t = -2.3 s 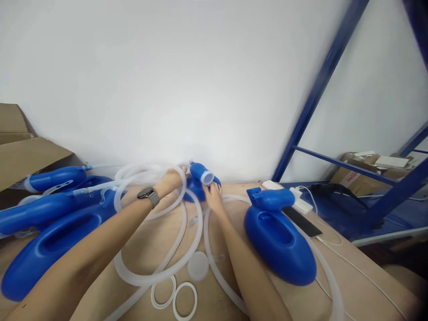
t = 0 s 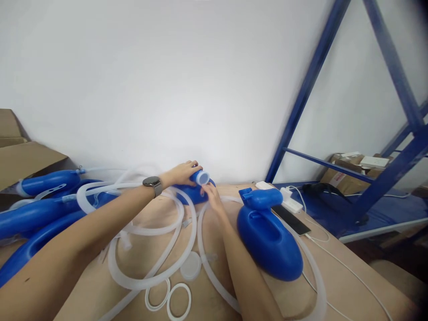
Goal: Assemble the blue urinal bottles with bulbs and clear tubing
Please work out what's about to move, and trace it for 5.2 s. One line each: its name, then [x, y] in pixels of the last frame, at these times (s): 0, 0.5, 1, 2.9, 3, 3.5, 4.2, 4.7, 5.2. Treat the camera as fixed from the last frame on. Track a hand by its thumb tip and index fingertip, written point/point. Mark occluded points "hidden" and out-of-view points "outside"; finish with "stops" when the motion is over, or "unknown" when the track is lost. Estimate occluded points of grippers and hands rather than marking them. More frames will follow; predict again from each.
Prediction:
blue bulb receiver: [199, 176] [199, 179] [194, 178] [214, 183] [213, 183] [223, 173] [188, 186] [173, 194] [118, 227]
clear lid with ring: [203, 178] [204, 180] [201, 178] [239, 175] [239, 174] [257, 171] [201, 163] [201, 167] [167, 265]
left hand: [194, 184]/[201, 171] [198, 186]/[203, 174] [196, 182]/[197, 173] [208, 190]/[211, 174] [207, 191]/[211, 174] [196, 191]/[198, 180] [193, 194]/[194, 170] [178, 205]/[186, 175] [123, 238]/[137, 200]
right hand: [201, 184]/[203, 195] [203, 184]/[209, 194] [214, 181]/[217, 191] [223, 183]/[228, 174] [223, 183]/[228, 174] [229, 173]/[239, 167] [196, 173]/[194, 175] [185, 178]/[193, 195] [177, 274]/[191, 284]

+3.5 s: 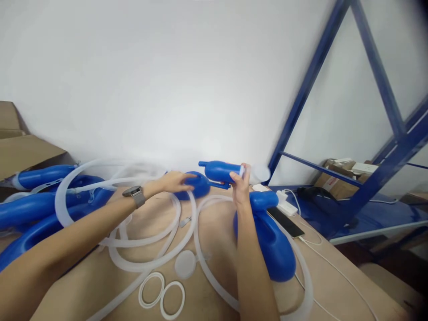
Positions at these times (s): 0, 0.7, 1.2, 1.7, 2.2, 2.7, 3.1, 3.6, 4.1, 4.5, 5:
blue bulb receiver: [221, 172] [186, 182] [171, 189] [114, 219] [127, 253] [127, 254] [123, 213] [158, 176] [189, 164] stops
blue urinal bottle: [194, 185] [194, 185] [194, 185] [194, 185] [180, 184] [182, 183] [182, 186] [189, 185] [188, 186] stops
clear lid with ring: [254, 172] [201, 162] [201, 165] [162, 259] [158, 297] stops
left hand: [193, 189]/[196, 178] [191, 191]/[193, 168] [176, 200]/[185, 172] [121, 230]/[136, 194] [126, 272]/[150, 226] [121, 277]/[140, 239] [132, 226]/[141, 195] [165, 173]/[156, 165] [193, 158]/[189, 157] [182, 162]/[179, 160] [176, 171]/[174, 168]
right hand: [227, 172]/[237, 168] [195, 170]/[193, 173] [185, 174]/[191, 191] [172, 267]/[185, 277] [170, 186]/[169, 179] [164, 177]/[166, 174] [176, 184]/[177, 171] [188, 189]/[196, 169] [189, 190]/[196, 171] [188, 193]/[195, 171] [185, 194]/[197, 170]

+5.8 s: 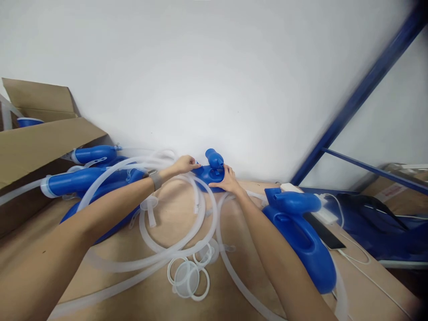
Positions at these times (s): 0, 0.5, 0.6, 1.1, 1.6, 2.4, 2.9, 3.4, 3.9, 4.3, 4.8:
blue bulb receiver: [75, 182] [75, 182] [75, 182] [75, 182] [75, 182] [73, 182] [93, 182] [82, 178] [62, 171] [94, 177] [122, 196]
blue urinal bottle: [213, 177] [211, 179] [212, 179] [211, 178] [209, 178] [204, 180] stops
small white plastic ring: [195, 164] [195, 165] [195, 165] [189, 159] [200, 268] [181, 288] stops
clear tubing with elbow cap: [191, 250] [191, 250] [191, 250] [191, 250] [191, 250] [178, 264] [156, 268] outside outside outside outside
clear tubing with elbow cap: [171, 251] [171, 251] [171, 251] [171, 251] [171, 251] [171, 251] [171, 251] [174, 258] [200, 283] [196, 288] [196, 288]
left hand: [200, 167]/[196, 166] [199, 168]/[195, 168] [199, 168]/[196, 167] [196, 164]/[189, 167] [199, 314]/[194, 318] [115, 185]/[109, 173] [116, 182]/[115, 168] unknown
right hand: [208, 185]/[221, 163] [209, 186]/[221, 163] [209, 186]/[221, 163] [210, 186]/[222, 163] [208, 185]/[224, 163] [192, 201]/[204, 189] [211, 175]/[220, 161] [231, 170]/[242, 150] [256, 184]/[257, 159] [223, 207]/[261, 158] [199, 202]/[212, 160]

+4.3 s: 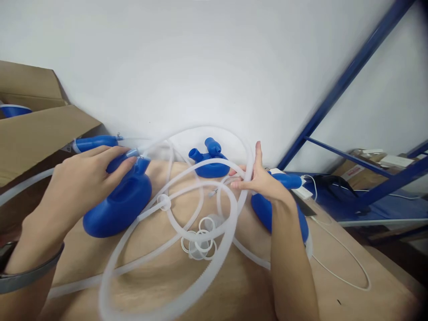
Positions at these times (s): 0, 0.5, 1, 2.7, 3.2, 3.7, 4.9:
blue bulb receiver: [115, 163] [143, 179] [161, 188] [175, 201] [211, 183] [221, 194] [211, 198]
clear lid with strap: hidden hidden hidden [127, 195] [152, 172] [188, 239] [181, 251]
white plastic ring: hidden hidden hidden [132, 190] [179, 178] [191, 194] hidden
clear tubing with elbow cap: [191, 294] [192, 302] [200, 306] [229, 302] stops
left hand: [133, 156]/[127, 155] [163, 179]/[157, 172] [176, 197]/[181, 180] [137, 187]/[153, 179] [151, 167]/[149, 162] [192, 225]/[196, 222] unknown
right hand: [229, 184]/[258, 145] [213, 180]/[223, 146] [186, 191]/[182, 183] [176, 226]/[181, 180] [212, 200]/[213, 164] [228, 209]/[220, 176] [214, 210]/[208, 184]

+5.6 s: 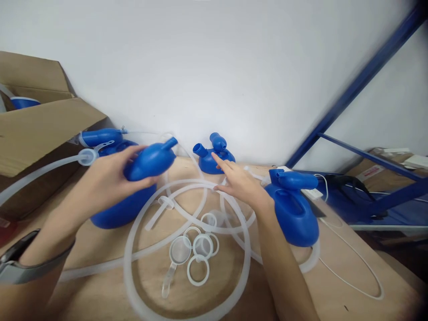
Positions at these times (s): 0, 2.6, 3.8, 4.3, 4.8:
blue bulb receiver: [151, 161] [147, 167] [119, 147] [125, 150] [126, 150]
clear tubing with elbow cap: [221, 231] [221, 231] [221, 231] [162, 221] [172, 221]
left hand: [162, 178]/[152, 150] [149, 180]/[145, 153] [130, 152]/[111, 142] [133, 156]/[113, 144] [132, 157]/[115, 147]

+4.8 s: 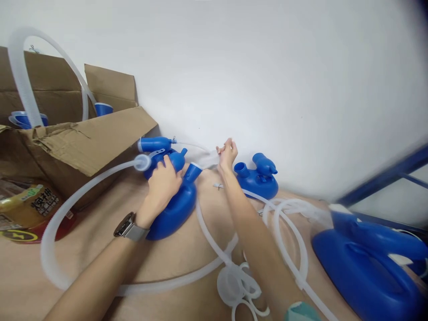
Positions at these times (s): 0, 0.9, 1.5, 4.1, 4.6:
blue bulb receiver: [175, 161] [175, 162] [176, 161] [178, 152] [183, 165]
clear tubing with elbow cap: [227, 262] [250, 297] [253, 278] [343, 320] [343, 320]
left hand: [180, 169]/[165, 156] [185, 167]/[166, 153] [185, 167]/[167, 154] [185, 162]/[170, 144] [185, 171]/[177, 157]
right hand: [219, 132]/[216, 146] [378, 117]/[371, 134] [257, 198]/[259, 199] [337, 242]/[309, 218] [194, 163]/[207, 173]

